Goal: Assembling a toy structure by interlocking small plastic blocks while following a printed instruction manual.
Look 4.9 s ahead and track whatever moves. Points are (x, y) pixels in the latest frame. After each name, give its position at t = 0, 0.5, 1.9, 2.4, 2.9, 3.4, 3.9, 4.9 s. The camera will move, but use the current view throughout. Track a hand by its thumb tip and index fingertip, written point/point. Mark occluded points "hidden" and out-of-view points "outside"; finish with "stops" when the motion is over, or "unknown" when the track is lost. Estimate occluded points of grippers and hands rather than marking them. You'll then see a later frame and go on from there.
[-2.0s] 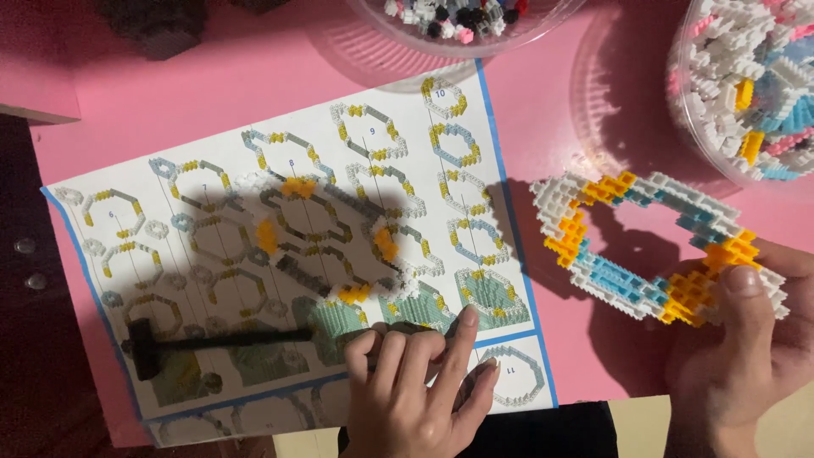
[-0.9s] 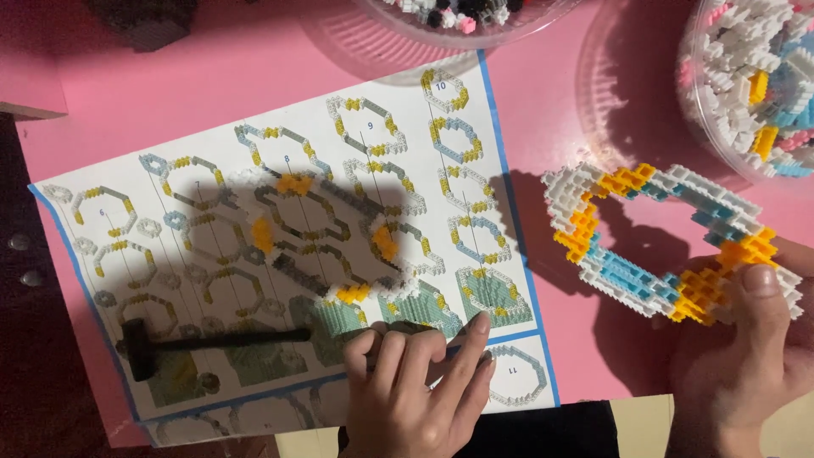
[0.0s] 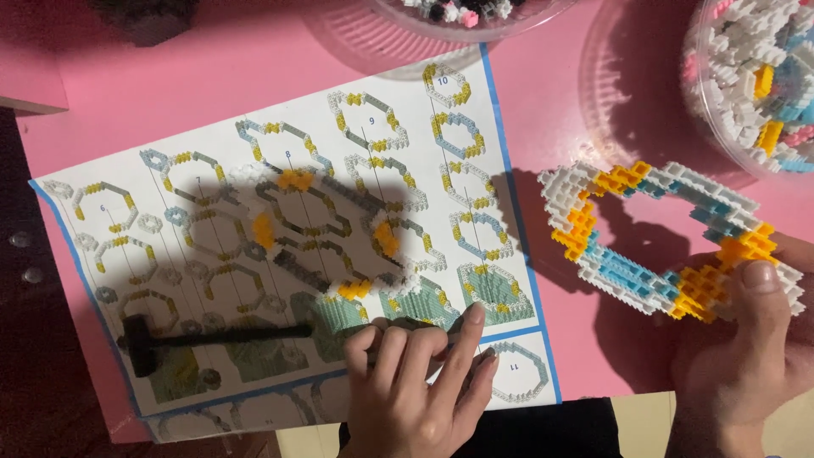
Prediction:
left hand: (494, 352)/(480, 312) (494, 352)/(480, 313) (496, 357)/(461, 296) (496, 355)/(470, 301) (495, 354)/(474, 305) (494, 354)/(473, 302) (497, 355)/(462, 296) (495, 354)/(464, 295)

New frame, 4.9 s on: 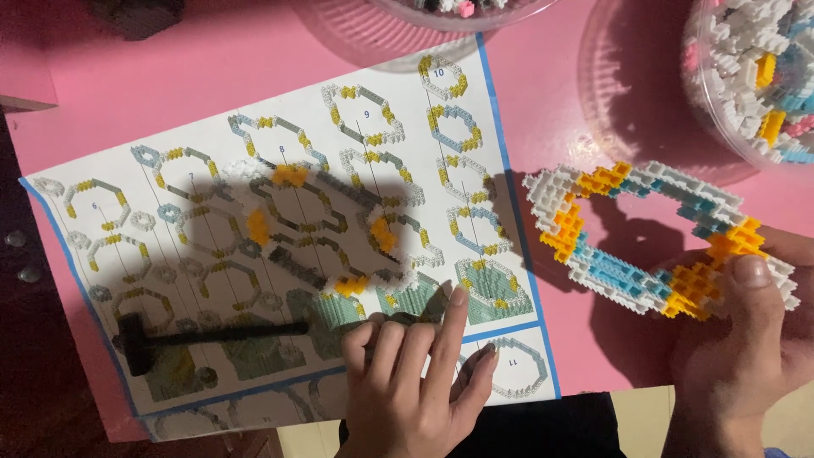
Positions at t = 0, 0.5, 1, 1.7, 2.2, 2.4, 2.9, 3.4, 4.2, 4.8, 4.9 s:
blue, white and orange block ring: (658, 240) (658, 239) (659, 240) (652, 243) (654, 239) (655, 239) (685, 309) (505, 350) (530, 356) (706, 287) (714, 279)
thin gray, white and orange block ring: (320, 229) (320, 229) (320, 229) (320, 229) (320, 229) (320, 229) (320, 229) (320, 229) (320, 229) (342, 238) (357, 224)
left hand: (493, 350)/(461, 290) (495, 353)/(463, 293) (495, 349)/(473, 307) (466, 367)/(461, 344) (476, 395)/(462, 407) (476, 383)/(466, 385) (529, 402)/(507, 381) (486, 347)/(534, 295) outside/(370, 317) (305, 341)/(321, 151) (349, 315)/(337, 142)
right hand: (748, 265)/(744, 243) (750, 265)/(753, 246) (750, 262)/(747, 241) (744, 265)/(740, 241) (747, 264)/(750, 243) (743, 262)/(744, 243) (688, 342)/(696, 344) (534, 449)/(520, 423) (504, 425)/(559, 286) (659, 349)/(750, 226) (661, 335)/(764, 225)

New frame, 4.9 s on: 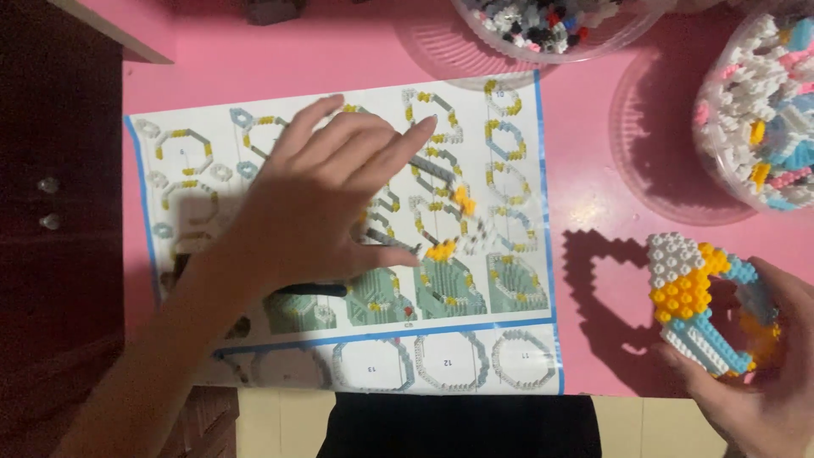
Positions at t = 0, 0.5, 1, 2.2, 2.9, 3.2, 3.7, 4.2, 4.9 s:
blue, white and orange block ring: (710, 305) (725, 282) (709, 276) stops
thin gray, white and orange block ring: (420, 207) (374, 238) (450, 349) (510, 300) (457, 201) (474, 220) (494, 271) (495, 272) (508, 273)
left hand: (419, 271)/(430, 133) (399, 309)/(358, 152) (433, 415)/(466, 289) (472, 341)/(521, 242) (437, 248)/(443, 149) (449, 267)/(460, 164) (453, 321)/(493, 215) (460, 322)/(488, 220) (469, 327)/(500, 216)
right hand: (660, 352)/(754, 263) (662, 314)/(782, 255) (641, 312)/(762, 248) (650, 303)/(767, 249) (651, 306)/(718, 281) (653, 304)/(774, 249) (650, 303)/(777, 244) (653, 303)/(776, 244) (653, 302)/(739, 269)

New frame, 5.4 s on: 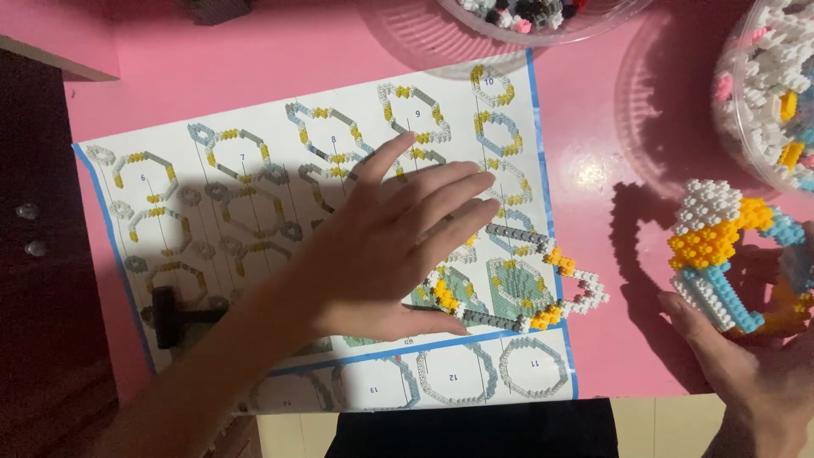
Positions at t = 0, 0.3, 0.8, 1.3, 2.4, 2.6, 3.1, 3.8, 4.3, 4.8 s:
blue, white and orange block ring: (735, 260) (735, 256) (733, 257) (512, 297) (493, 288) (493, 287) (489, 283) (492, 282) (513, 292) (510, 294)
left hand: (466, 339)/(492, 206) (468, 331)/(484, 217) (459, 344)/(487, 222) (450, 374)/(497, 202) (445, 314)/(464, 240) (446, 313)/(463, 239) (425, 323)/(447, 207) (451, 309)/(440, 214) (522, 356)/(524, 224) (517, 396)/(523, 222)
right hand: (665, 289)/(738, 260) (665, 286)/(743, 259) (667, 288)/(744, 262) (488, 355)/(552, 245) (475, 338)/(531, 238) (474, 338)/(529, 237) (476, 338)/(525, 238) (479, 338)/(526, 239) (485, 345)/(528, 240) (474, 336)/(513, 223)

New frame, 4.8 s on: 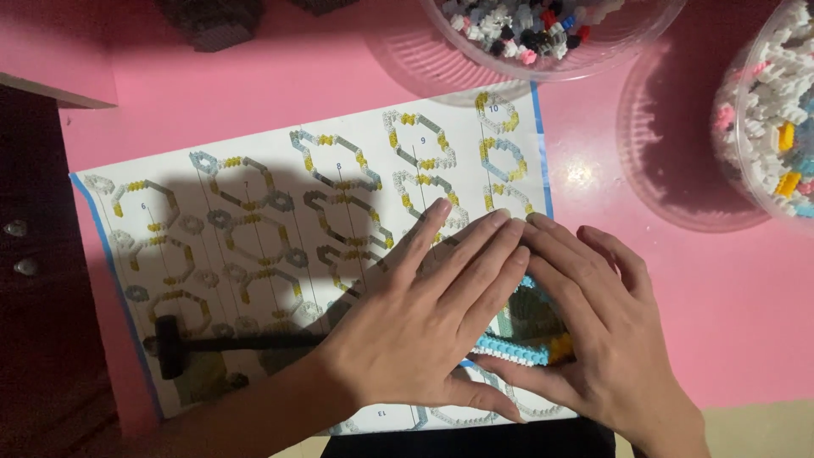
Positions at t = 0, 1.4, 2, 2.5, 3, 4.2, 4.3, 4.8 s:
blue, white and orange block ring: (515, 321) (515, 364) (522, 391) (521, 405) (539, 408) (547, 432) (543, 431) (536, 420)
thin gray, white and orange block ring: hidden (532, 394) (525, 420) (522, 436) (538, 437) hidden hidden (528, 444)
left hand: (523, 422)/(527, 248) (500, 407)/(518, 341) (528, 443)/(542, 378) (514, 451)/(535, 387) (493, 416)/(545, 382) outside/(557, 417) outside/(562, 424) outside/(554, 416)
right hand: (479, 363)/(516, 249) (546, 411)/(556, 344) (557, 436)/(553, 356) (569, 440)/(559, 364) (566, 444)/(556, 363) outside/(592, 404) outside/(591, 404) outside/(584, 395)

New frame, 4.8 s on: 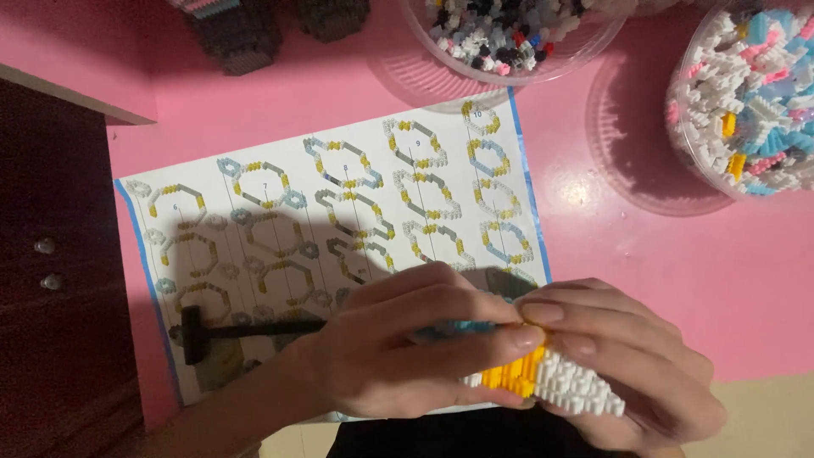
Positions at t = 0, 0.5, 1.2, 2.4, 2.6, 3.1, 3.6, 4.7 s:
blue, white and orange block ring: (519, 361) (513, 336) (513, 330) (510, 340) (508, 337) (499, 319) (509, 320) (504, 329)
thin gray, white and orange block ring: (515, 388) (513, 363) (513, 357) (498, 358) (496, 356) (496, 339) (500, 339) (509, 357)
left hand: (534, 401)/(527, 338) (519, 349)/(525, 323) (512, 343)/(520, 316) (518, 378)/(506, 317) (514, 372)/(511, 314) (507, 345)/(503, 297) (517, 366)/(508, 290) (514, 351)/(518, 308)
right hand: (579, 403)/(561, 343) (552, 370)/(536, 320) (540, 369)/(530, 319) (530, 370)/(539, 321) (515, 367)/(526, 316) (508, 357)/(518, 307) (535, 345)/(533, 308) (527, 366)/(529, 320)

